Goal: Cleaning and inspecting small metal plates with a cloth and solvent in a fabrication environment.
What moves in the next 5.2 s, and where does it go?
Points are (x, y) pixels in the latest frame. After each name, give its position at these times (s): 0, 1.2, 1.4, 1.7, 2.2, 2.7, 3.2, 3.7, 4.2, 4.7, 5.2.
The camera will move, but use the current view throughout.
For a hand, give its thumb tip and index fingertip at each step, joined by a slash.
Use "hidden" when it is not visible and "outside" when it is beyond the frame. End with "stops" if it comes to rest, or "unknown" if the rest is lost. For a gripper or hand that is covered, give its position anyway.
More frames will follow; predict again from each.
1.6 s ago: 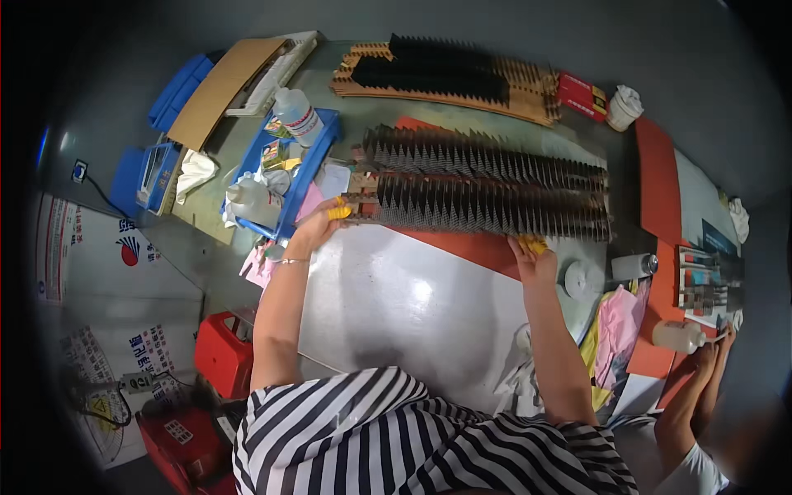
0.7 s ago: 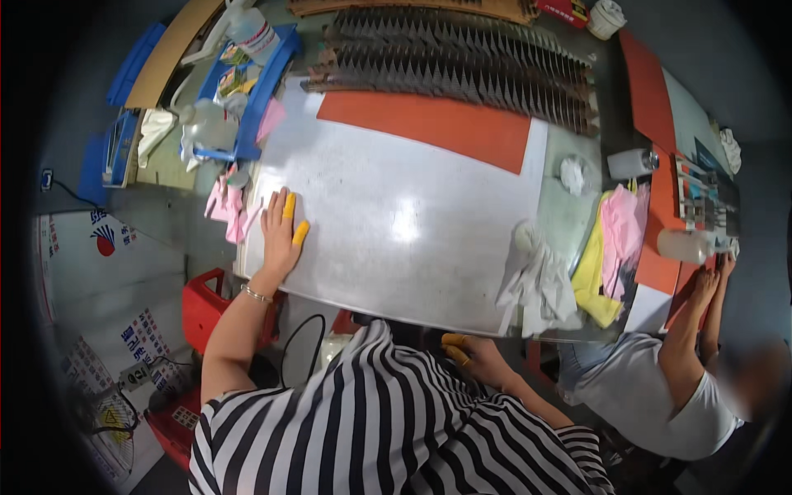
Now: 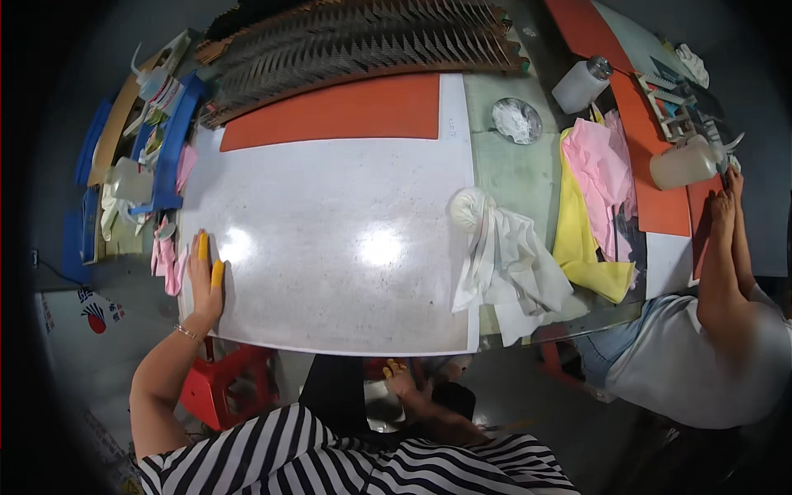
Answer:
translucent squeeze bottle with bent spout: (130, 182) (130, 182) (138, 167) (152, 152) (233, 170) (448, 129) (466, 125) (467, 125) (251, 176) (112, 230) (154, 159)
white wiping cloth: (507, 262) (507, 262) (507, 262) (507, 262) (524, 279) (553, 285) (551, 285) (549, 284) (562, 279) (571, 271) (564, 270)
left hand: (219, 265)/(204, 237) (158, 170)/(139, 162) (168, 167)/(156, 140) (166, 161)/(158, 150) (261, 182)/(244, 117) (451, 165)/(448, 93) (468, 157)/(462, 94) (469, 159)/(461, 94) (283, 189)/(262, 126) (128, 219)/(112, 211) (157, 173)/(158, 150)
right hand: (384, 367)/(388, 361) (492, 306)/(498, 288) (493, 352)/(502, 343) (454, 384)/(449, 369) (502, 225)/(505, 202) (560, 229)/(568, 212) (560, 231)/(567, 215) (561, 230)/(567, 214) (572, 230)/(580, 215) (571, 219)/(574, 204) (559, 227)/(565, 210)

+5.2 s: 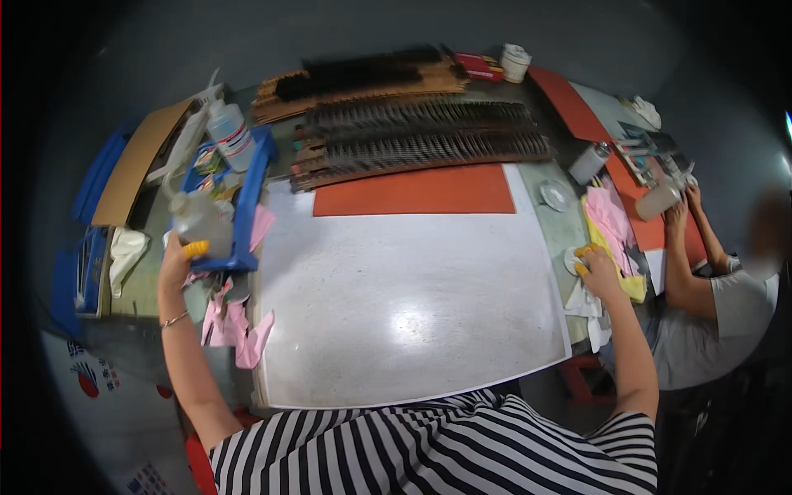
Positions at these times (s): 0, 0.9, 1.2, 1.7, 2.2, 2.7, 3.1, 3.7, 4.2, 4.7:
white wiping cloth: (587, 297) (592, 288) (592, 288) (588, 311) (626, 292) stops
left hand: (198, 243)/(194, 218) (310, 207)/(301, 198) (301, 227)/(295, 213) (302, 234)/(294, 219) (256, 207)/(269, 207) (255, 182)/(267, 180) (252, 186)/(261, 181) (335, 223)/(311, 212) (272, 290)/(240, 277) (237, 320)/(227, 310)
right hand: (578, 268)/(579, 256) (495, 210)/(504, 189) (512, 226)/(514, 202) (584, 267)/(583, 259) (579, 187)/(575, 176) (551, 152)/(543, 156) (551, 160)/(541, 158) (529, 200)/(525, 185) (531, 209)/(531, 194) (480, 267)/(474, 241)

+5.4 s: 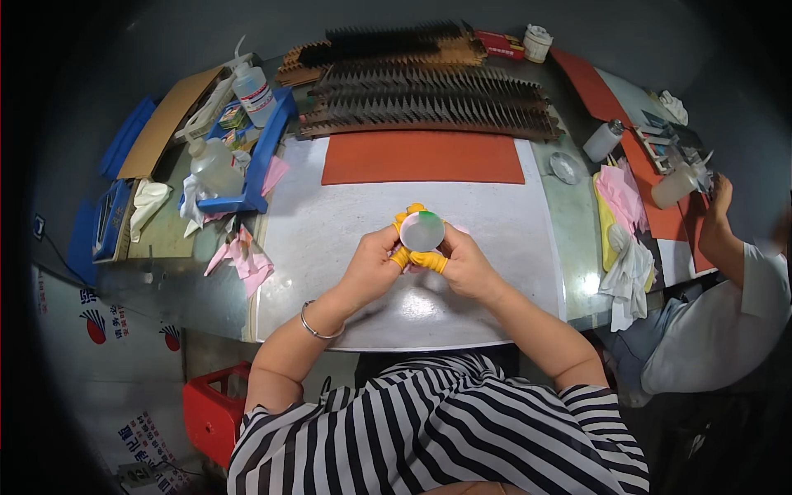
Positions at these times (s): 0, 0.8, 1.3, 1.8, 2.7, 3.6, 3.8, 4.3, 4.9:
red-orange rubber mat: (423, 158) (423, 158) (423, 158) (427, 158) (416, 150) (416, 150) (416, 150) (460, 165) (422, 166)
small pink cloth: (431, 235) (522, 298) (548, 289) (553, 219) (566, 241) (560, 245) (569, 246) (560, 241) (537, 206)
small round disc with green tab: (422, 231) (474, 264) (505, 256) (505, 181) (526, 226) (521, 224) (536, 221) (527, 194) (517, 166)
left hand: (413, 244)/(421, 239) (480, 271)/(489, 228) (454, 218)/(457, 233) (327, 176)/(318, 169) (549, 141)/(542, 117) (527, 128)/(526, 118) (540, 124)/(542, 115) (397, 143)/(408, 102) (323, 165)/(323, 147)
right hand: (414, 252)/(408, 220) (475, 237)/(471, 277) (505, 242)/(499, 248) (513, 171)/(508, 172) (524, 218)/(521, 218) (522, 215)/(518, 214) (536, 211)/(533, 212) (526, 181)/(522, 187) (521, 154)/(517, 154)

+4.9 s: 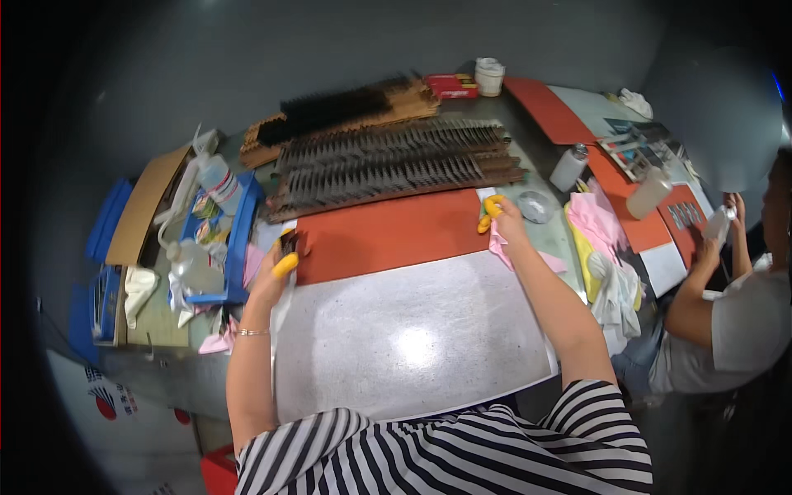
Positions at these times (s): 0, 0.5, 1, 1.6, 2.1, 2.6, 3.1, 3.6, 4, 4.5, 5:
red-orange rubber mat: (391, 235) (387, 241) (385, 255) stops
small pink cloth: (510, 251) (499, 267) (514, 287) (554, 283) (554, 284) (555, 282) (528, 314) (486, 341) (506, 334) hidden hidden
small round disc with green tab: (484, 214) (482, 233) (493, 256) (499, 268) (501, 270) (512, 267) (502, 293) (473, 309) (474, 303) hidden hidden
patterned metal card: (295, 245) (300, 261) (308, 307) (450, 253) (450, 259) stops
patterned metal card: (295, 245) (299, 260) (306, 307) (446, 254) (420, 270) stops
patterned metal card: (293, 245) (300, 258) (304, 303) (453, 247) (409, 262) (385, 274) stops
patterned metal card: (292, 245) (297, 260) (302, 307) (445, 253) (398, 269) (349, 283) stops
patterned metal card: (291, 245) (296, 260) (300, 306) (447, 251) (399, 267) (337, 284) (314, 289) (321, 286) stops
left hand: (295, 254)/(293, 233) (304, 270)/(298, 249) (315, 323)/(297, 287) (451, 285)/(441, 224) (402, 303)/(394, 235) (346, 322)/(335, 256) (324, 307)/(304, 263) (481, 329)/(465, 292) (481, 308)/(471, 312) (411, 294)/(403, 240) (411, 296)/(398, 250)
right hand: (486, 201)/(482, 202) (484, 218)/(480, 222) (501, 244)/(495, 244) (499, 262)/(500, 263) (501, 264)/(500, 264) (507, 259)/(506, 259) (503, 284)/(499, 285) (473, 313)/(472, 299) (482, 293)/(474, 290) (598, 146)/(596, 138) (582, 142)/(580, 137)

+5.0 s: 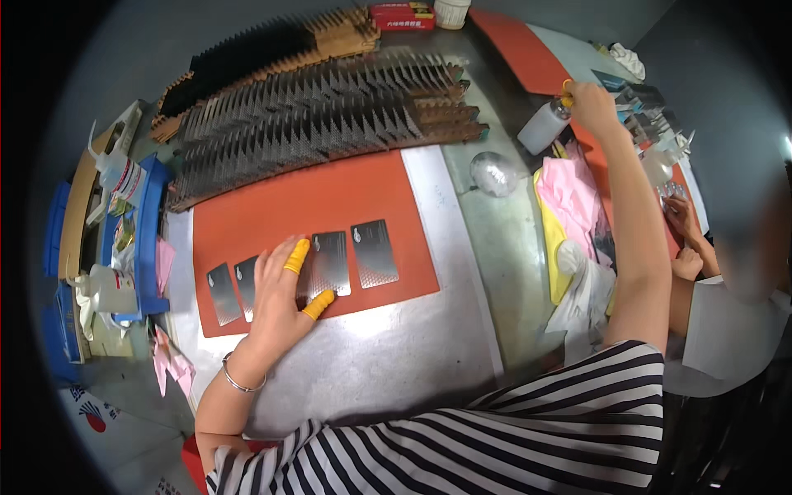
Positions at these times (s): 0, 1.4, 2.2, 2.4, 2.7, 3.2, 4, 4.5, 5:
red-orange rubber mat: (312, 238) (312, 238) (303, 279) (307, 280) (304, 277) (299, 275) (298, 275) (291, 274) (291, 274)
small pink cloth: hidden (461, 285) (470, 329) (473, 326) (473, 326) (476, 326) (472, 328) (392, 269) (377, 288)
left hand: (325, 299)/(303, 246) (189, 307)/(186, 294) (173, 329)/(172, 315) (173, 328)/(173, 315) (175, 325)/(175, 313) (176, 324)/(177, 312) (178, 325)/(178, 313) (300, 383)/(286, 359) (305, 382)/(287, 357)
right hand: (568, 99)/(567, 93) (434, 251)/(430, 245) (422, 362)/(422, 354) (424, 365)/(423, 357) (424, 366)/(424, 354) (431, 367)/(431, 356) (429, 364)/(427, 356) (313, 322)/(314, 308) (303, 336)/(300, 331)

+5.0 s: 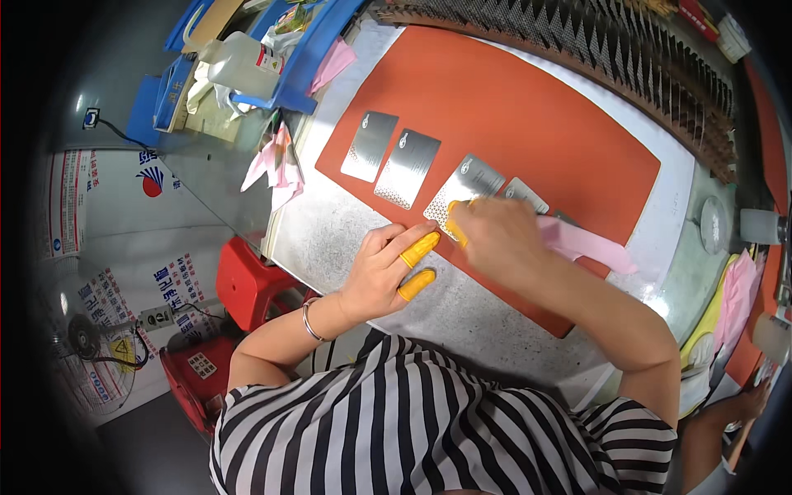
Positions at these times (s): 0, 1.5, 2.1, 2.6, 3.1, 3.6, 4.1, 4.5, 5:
small pink cloth: (579, 243) (590, 248) (590, 252) (592, 246) (612, 352) (653, 299) (610, 304) (607, 278) (599, 252)
left hand: (429, 274)/(433, 239) (424, 277)/(432, 247) (423, 281)/(434, 249) (427, 276)/(436, 247) (472, 322)/(491, 292) (496, 331)/(513, 291) (465, 296)/(475, 254) (441, 295)/(456, 252) (426, 278)/(433, 234)
right hand: (466, 230)/(467, 222) (527, 298)/(540, 291) (529, 307)/(535, 294) (534, 301)/(541, 289) (592, 331)/(609, 316) (586, 239)/(590, 233) (531, 243)/(534, 235) (528, 209)/(531, 207) (505, 179)/(511, 175)

